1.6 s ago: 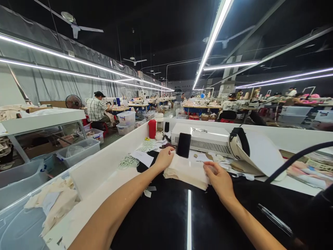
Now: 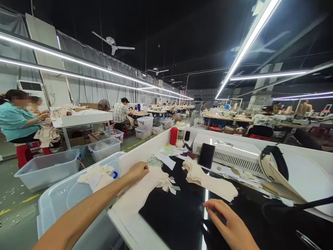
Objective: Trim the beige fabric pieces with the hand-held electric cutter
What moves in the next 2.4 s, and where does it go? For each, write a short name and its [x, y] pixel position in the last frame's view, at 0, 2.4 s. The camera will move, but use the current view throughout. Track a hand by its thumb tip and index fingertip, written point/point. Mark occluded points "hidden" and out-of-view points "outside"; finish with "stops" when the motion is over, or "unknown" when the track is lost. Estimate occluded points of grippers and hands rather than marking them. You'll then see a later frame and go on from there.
right hand: [206, 208]/[203, 208] [226, 228]/[217, 232]

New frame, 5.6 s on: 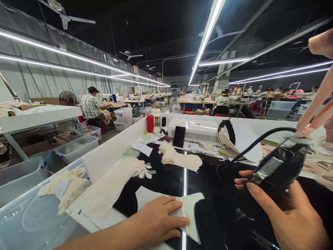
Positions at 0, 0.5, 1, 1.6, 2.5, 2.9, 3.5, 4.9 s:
black hand-held electric cutter: [276, 174] [263, 191] [252, 197] [243, 197] [244, 197] [244, 197] [244, 197] [243, 194]
left hand: [184, 240]/[189, 222] [184, 234]/[188, 225] [195, 237]/[187, 246] [195, 244]/[198, 247] [196, 240]/[203, 245] [192, 242]/[197, 239] [192, 248]/[196, 239] [191, 245]/[196, 240]
right hand: [246, 181]/[255, 171] [232, 190]/[243, 179] [224, 203]/[232, 187] [215, 200]/[228, 188] [216, 200]/[228, 185] [216, 200]/[228, 187] [217, 199]/[228, 185] [219, 197]/[230, 187]

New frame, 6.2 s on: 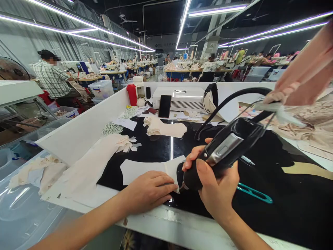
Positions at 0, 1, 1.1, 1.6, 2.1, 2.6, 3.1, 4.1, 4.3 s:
black hand-held electric cutter: [223, 153] [227, 154] [225, 153] [218, 153] [219, 152] [235, 138] [263, 134] stops
left hand: [173, 197]/[178, 188] [170, 195]/[175, 189] [170, 195]/[175, 188] [171, 197]/[177, 189] [175, 193]/[177, 189] [176, 189]/[174, 192] [169, 178]/[168, 186] [168, 188]/[177, 191] [167, 188]/[177, 189]
right hand: [192, 157]/[206, 150] [198, 157]/[209, 149] [195, 156]/[207, 151] [188, 156]/[202, 152] [190, 157]/[204, 153] [204, 152]/[221, 135] [182, 189]/[184, 197] [182, 190]/[178, 189] [181, 196]/[175, 194]

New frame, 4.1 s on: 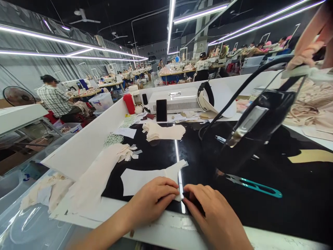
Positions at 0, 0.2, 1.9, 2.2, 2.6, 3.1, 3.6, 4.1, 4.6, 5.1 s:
black hand-held electric cutter: [255, 131] [255, 131] [255, 131] [243, 124] [230, 149] [223, 153] [224, 151] [223, 152] [223, 151] [220, 152]
left hand: [174, 193]/[183, 195] [172, 193]/[182, 193] [172, 201]/[179, 199] [172, 202]/[179, 199] [174, 202]/[181, 200] [176, 201]/[182, 200] [174, 203]/[181, 200] [175, 202]/[182, 200] [175, 203]/[182, 200] [171, 195]/[178, 188]

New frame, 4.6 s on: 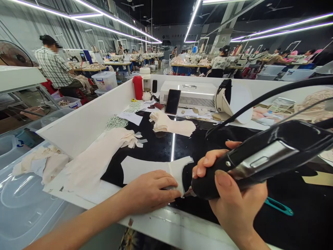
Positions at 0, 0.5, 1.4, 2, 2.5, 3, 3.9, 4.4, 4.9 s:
black hand-held electric cutter: [258, 160] [251, 159] [242, 162] [246, 137] [226, 134] [226, 134] [228, 135] [229, 139] [238, 141]
single beige fabric piece: [155, 170] [154, 169] [152, 174] [148, 176] [144, 175] [144, 174] [143, 174] [144, 177] [147, 175]
left hand: [175, 197]/[182, 196] [172, 190]/[181, 184] [170, 196]/[177, 195] [178, 187]/[184, 187] [181, 182]/[189, 174] [181, 179]/[188, 172] [182, 178]/[188, 173] [183, 181]/[188, 173] [180, 185]/[182, 178]
right hand: [213, 166]/[227, 146] [210, 162]/[226, 146] [209, 166]/[229, 159] [224, 136]/[238, 137] [209, 132]/[220, 132] [208, 133]/[221, 130] [213, 133]/[225, 131] [213, 136]/[224, 137] [216, 137]/[228, 133]

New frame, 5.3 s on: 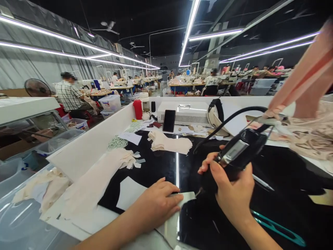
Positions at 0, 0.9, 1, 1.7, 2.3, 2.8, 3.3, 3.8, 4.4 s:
black hand-held electric cutter: [235, 158] [220, 156] [220, 156] [228, 154] [230, 161] [234, 160] [235, 160] [248, 172] [252, 181]
single beige fabric piece: [146, 199] [148, 200] [148, 200] [147, 199] [147, 200] [147, 200] [149, 198] [155, 198] [153, 196]
left hand: [180, 208]/[185, 202] [181, 207]/[187, 200] [182, 207]/[187, 201] [181, 207]/[186, 201] [181, 206]/[186, 202] [181, 206]/[186, 201] [182, 209]/[187, 202] [176, 209]/[183, 203] [170, 211]/[178, 213]
right hand: [209, 159]/[221, 154] [197, 157]/[206, 153] [198, 156]/[206, 154] [204, 155]/[214, 151] [203, 162]/[214, 154] [209, 160]/[222, 151] [207, 160]/[218, 153] [213, 168]/[228, 161] [213, 179]/[233, 168]

